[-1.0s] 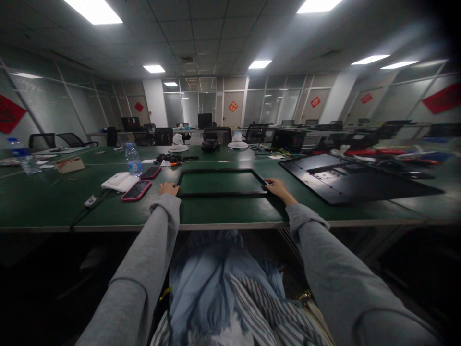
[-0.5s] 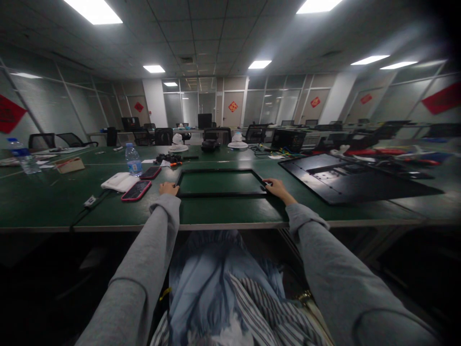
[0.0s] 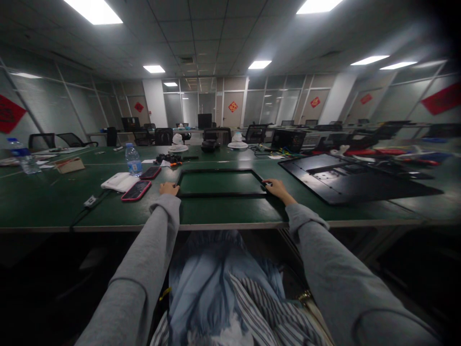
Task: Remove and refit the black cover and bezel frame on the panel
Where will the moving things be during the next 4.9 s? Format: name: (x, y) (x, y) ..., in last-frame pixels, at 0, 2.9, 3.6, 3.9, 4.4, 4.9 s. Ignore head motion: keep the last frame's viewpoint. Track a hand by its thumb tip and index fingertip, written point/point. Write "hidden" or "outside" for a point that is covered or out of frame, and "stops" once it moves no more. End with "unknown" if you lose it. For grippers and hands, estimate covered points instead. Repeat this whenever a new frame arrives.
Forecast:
black rectangular bezel frame: (221, 183) (226, 166) (224, 172) stops
left hand: (178, 186)/(175, 185) (194, 183)/(189, 181) (195, 187)/(193, 186) (195, 185)/(192, 188) (187, 181)/(184, 180) (180, 182)/(178, 182)

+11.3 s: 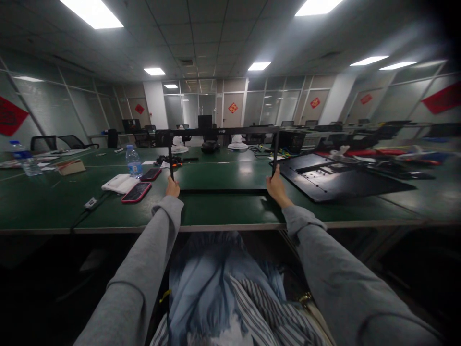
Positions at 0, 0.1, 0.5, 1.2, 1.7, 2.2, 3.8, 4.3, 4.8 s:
black rectangular bezel frame: (224, 161) (222, 161) (222, 177) (223, 181) (222, 182) (223, 181) (223, 173) (223, 167) (220, 153)
black plastic monitor back cover: (334, 177) (334, 177) (334, 177) (334, 177) (334, 177) (334, 177) hidden (305, 173) (234, 176)
left hand: (177, 180)/(175, 175) (176, 181)/(176, 176) (178, 186)/(176, 186) (179, 188)/(178, 186) (182, 185)/(180, 182) (198, 194)/(192, 190) (193, 187)/(187, 188) (191, 184)/(187, 186) (189, 180)/(185, 181)
right hand: (269, 177)/(279, 166) (268, 180)/(275, 170) (270, 185)/(268, 183) stops

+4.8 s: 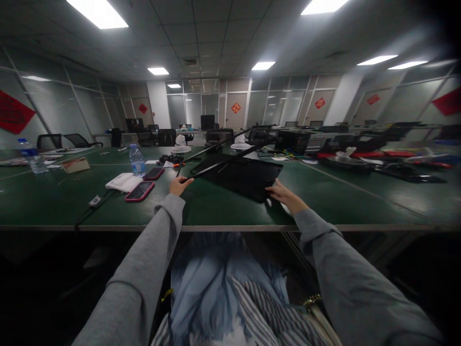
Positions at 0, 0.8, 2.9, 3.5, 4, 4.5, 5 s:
black rectangular bezel frame: (223, 153) (230, 170) (229, 175) (230, 175) (229, 175) (229, 175) (219, 175)
black plastic monitor back cover: (238, 176) (229, 175) (228, 176) (229, 176) (228, 176) (228, 175) (219, 176)
left hand: (192, 179)/(188, 181) (198, 185)/(194, 183) (185, 183)/(184, 182) (184, 183)/(183, 181) (184, 183)/(183, 182) (185, 184)/(182, 181) (178, 183)/(172, 183)
right hand: (266, 189)/(271, 176) (277, 182)/(276, 179) unknown

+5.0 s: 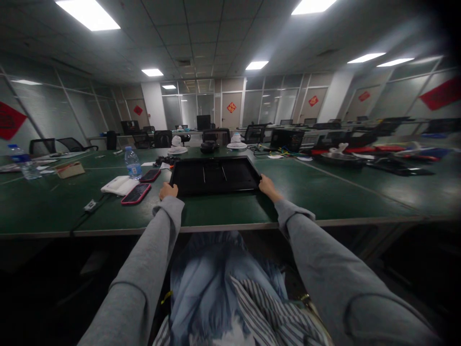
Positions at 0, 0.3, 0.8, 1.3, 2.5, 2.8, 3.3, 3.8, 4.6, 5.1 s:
black rectangular bezel frame: (215, 175) (218, 175) (217, 175) (225, 174) stops
black plastic monitor back cover: (215, 176) (218, 176) (217, 176) (225, 175) stops
left hand: (174, 185)/(169, 185) (175, 184)/(169, 186) (172, 181)/(168, 181) (208, 180)/(203, 175) (208, 185)/(201, 172) (208, 185)/(201, 173) (208, 185)/(203, 174) (208, 185)/(202, 174) (208, 185)/(206, 179) (208, 184)/(205, 179)
right hand: (261, 182)/(260, 177) (266, 182)/(264, 177) (268, 181)/(271, 177) (222, 180)/(225, 170) (220, 184)/(225, 169) (221, 184)/(225, 170) (221, 184)/(224, 171) (221, 184)/(224, 173) (222, 184)/(222, 179) (222, 184)/(222, 180)

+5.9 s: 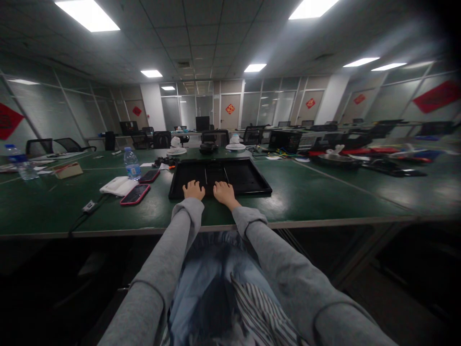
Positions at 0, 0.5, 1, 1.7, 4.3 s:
black rectangular bezel frame: (219, 177) (219, 177) (219, 177) (219, 177) (341, 160)
black plastic monitor back cover: (219, 178) (219, 178) (219, 178) (219, 178) (327, 179)
left hand: (202, 187)/(200, 182) (202, 187)/(200, 182) (200, 186)/(198, 180) (158, 186)/(157, 181) (158, 188)/(153, 187)
right hand: (215, 186)/(216, 183) (215, 186)/(216, 183) (215, 186)/(216, 182) (250, 182)/(260, 175) (331, 182)/(356, 175)

